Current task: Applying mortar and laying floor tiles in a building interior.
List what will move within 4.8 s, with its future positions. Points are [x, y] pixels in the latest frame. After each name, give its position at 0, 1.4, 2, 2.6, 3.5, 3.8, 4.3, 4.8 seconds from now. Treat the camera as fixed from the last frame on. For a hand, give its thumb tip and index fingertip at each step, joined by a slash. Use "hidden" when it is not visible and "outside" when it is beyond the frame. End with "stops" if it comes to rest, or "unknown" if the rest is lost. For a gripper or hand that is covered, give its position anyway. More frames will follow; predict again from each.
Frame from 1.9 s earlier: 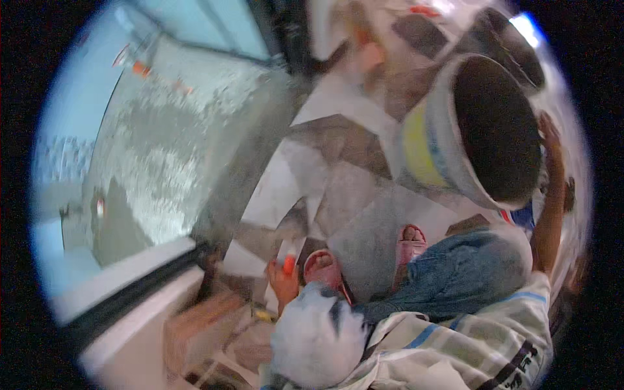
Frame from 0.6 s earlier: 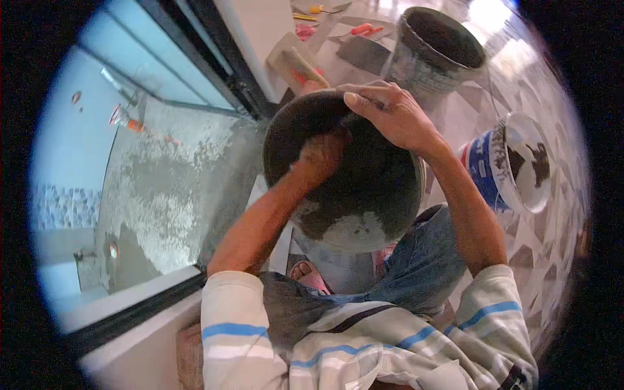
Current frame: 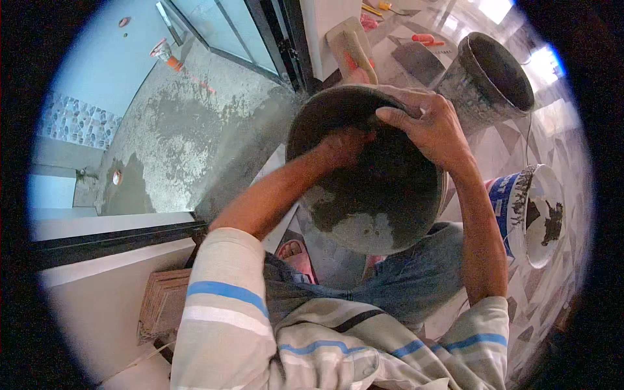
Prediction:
white mortar bucket with yellow label: [367, 168] [397, 151] [420, 165] [427, 169] [407, 155] [383, 147] [388, 142] [390, 146]
pointed trowel with orange handle: [371, 125] [363, 123] [385, 125] [379, 163] [410, 196] [384, 188] [239, 172] [225, 184]
left hand: [357, 149]/[366, 137] [353, 147]/[361, 123] [370, 168]/[375, 149] [368, 190]/[369, 175] [395, 216]/[388, 211] [357, 214]/[357, 209] [238, 197]/[232, 194] [232, 189]/[229, 190]
right hand: [391, 109]/[389, 93] [426, 93]/[422, 82] [447, 114]/[443, 98] [453, 125]/[451, 104] [446, 104]/[451, 80] [439, 91]/[448, 72] [451, 85]/[462, 70] [471, 95]/[473, 85]

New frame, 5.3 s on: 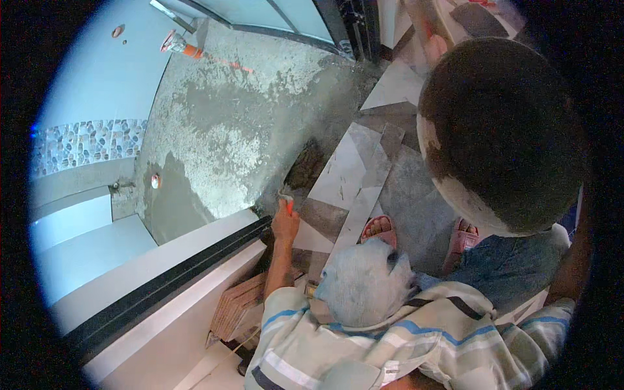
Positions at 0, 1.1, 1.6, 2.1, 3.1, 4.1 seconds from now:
white mortar bucket with yellow label: [499, 136] [498, 137] [498, 137] [513, 139] [527, 164] [517, 166]
pointed trowel with orange handle: [292, 195] [317, 190] [293, 204] [405, 136] [464, 152] [445, 138]
left hand: [293, 210]/[284, 200] [326, 193]/[326, 201] [299, 210]/[292, 216] [393, 153]/[383, 126] [454, 163]/[447, 156] [437, 156]/[435, 148]
right hand: [568, 98]/[564, 83] [568, 102]/[565, 86] [567, 101]/[567, 82] [554, 93]/[550, 78] [546, 109]/[553, 58] [549, 114]/[560, 69]

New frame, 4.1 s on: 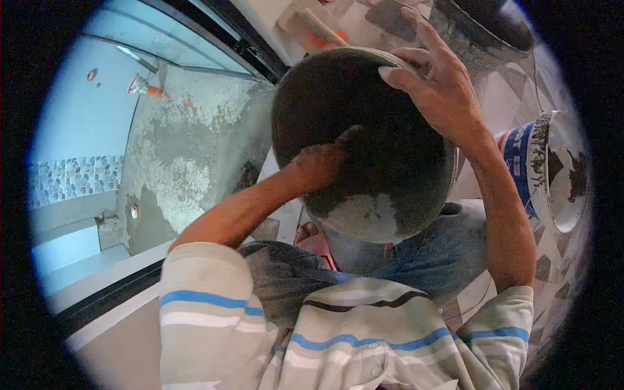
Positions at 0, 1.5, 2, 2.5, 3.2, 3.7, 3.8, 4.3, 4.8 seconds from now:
white mortar bucket with yellow label: [364, 145] [363, 130] [337, 132] [359, 127] [369, 127] [388, 121] [392, 123] [382, 126] [372, 130]
pointed trowel with orange handle: [343, 139] [382, 172] [265, 169] [217, 220] [214, 236] [246, 238] [246, 231] [234, 253] [216, 224]
left hand: [336, 158]/[336, 151] [376, 191]/[366, 192] [266, 197]/[266, 189] [219, 228]/[220, 231] [222, 249]/[214, 246] [265, 238]/[256, 241] [263, 236]/[254, 240] [247, 254]/[241, 256] [211, 233]/[211, 236]
right hand: [389, 75]/[404, 19] [398, 53]/[418, 15] [365, 49]/[387, 14] [406, 45]/[422, 16] [419, 46]/[428, 18] [454, 53]/[450, 44] [453, 55]/[451, 42] [441, 49]/[445, 26] [435, 58]/[437, 36]

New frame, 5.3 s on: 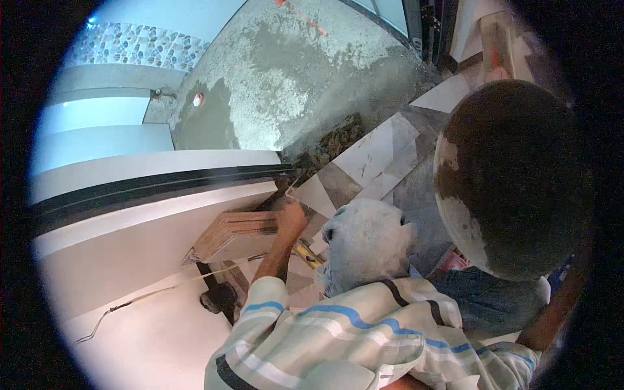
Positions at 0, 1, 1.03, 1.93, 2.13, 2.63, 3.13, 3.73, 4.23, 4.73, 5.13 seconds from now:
white mortar bucket with yellow label: [511, 180] [526, 184] [525, 184] [520, 181] [523, 182] [528, 185] [521, 180] [539, 210] [525, 208] [537, 221] [553, 214]
pointed trowel with orange handle: [290, 192] [296, 207] [295, 207] [287, 205] [302, 209] [310, 178] [486, 130] hidden hidden [503, 141] [485, 171]
left hand: [301, 211]/[292, 200] [304, 218]/[302, 222] [305, 219]/[303, 223] [301, 221]/[297, 222] [314, 219]/[310, 220] [317, 194]/[309, 192] [475, 148]/[473, 138] [530, 174]/[542, 167] [501, 175]/[504, 167] [485, 155]/[487, 153] [468, 184]/[473, 184]
right hand: [594, 174]/[607, 158] [600, 185]/[607, 167] [600, 187]/[606, 169] [595, 187]/[601, 170] [598, 177]/[604, 160] [599, 187]/[603, 175] [584, 158]/[597, 144] [569, 168]/[593, 145] [558, 165]/[582, 137] [575, 194]/[598, 150] [589, 190]/[607, 152]

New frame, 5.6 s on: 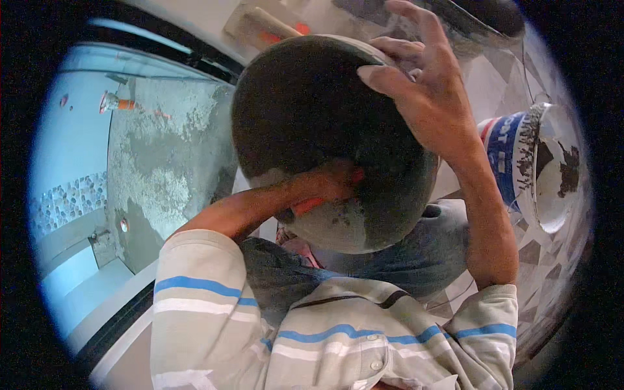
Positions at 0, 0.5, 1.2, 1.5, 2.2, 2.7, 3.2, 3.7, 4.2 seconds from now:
white mortar bucket with yellow label: [334, 144] [285, 153] [305, 141] [324, 139] [332, 138] [330, 141] [307, 157] [290, 202] [324, 210]
pointed trowel with orange handle: [359, 172] [335, 182] [210, 176] [217, 184] [250, 175] [235, 235] [207, 206] [304, 143] [308, 135]
left hand: [352, 191]/[357, 186] [327, 210]/[323, 207] [215, 190]/[210, 184] [226, 199]/[217, 191] [265, 180]/[259, 178] [245, 232]/[247, 233] [223, 225]/[217, 222] [301, 166]/[298, 159] [306, 162]/[309, 154]
right hand: [375, 87]/[393, 27] [305, 66]/[321, 0] [338, 45]/outside [373, 46]/[382, 1] [379, 50]/[388, 3] [375, 60]/[383, 8] [338, 76]/[356, 20] [289, 130]/[298, 54] [315, 141]/[322, 61]

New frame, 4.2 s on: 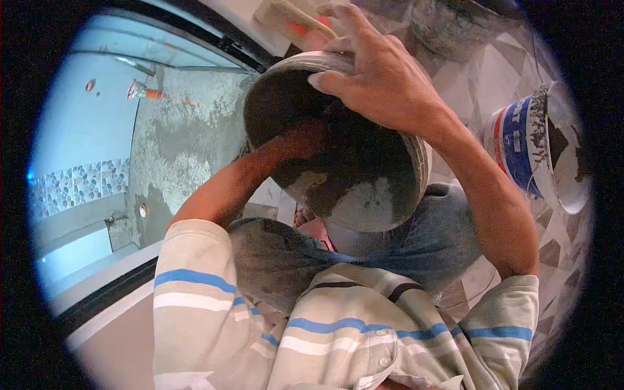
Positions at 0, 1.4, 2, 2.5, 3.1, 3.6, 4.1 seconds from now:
white mortar bucket with yellow label: [337, 142] [332, 104] [351, 111] [371, 102] [364, 100] [376, 96] [398, 90]
pointed trowel with orange handle: [329, 115] [213, 200] [235, 220] [252, 202] [250, 223] [245, 242] [244, 239]
left hand: [326, 140]/[329, 134] [214, 211]/[218, 210] [248, 229]/[237, 225] [260, 198]/[264, 202] [263, 225]/[257, 230] [257, 241]/[253, 245] [257, 235]/[248, 243]
right hand: [329, 72]/[335, 17] [349, 12]/outside [378, 19]/outside [414, 16]/outside [402, 12]/outside [421, 16]/outside [451, 18]/[455, 12]

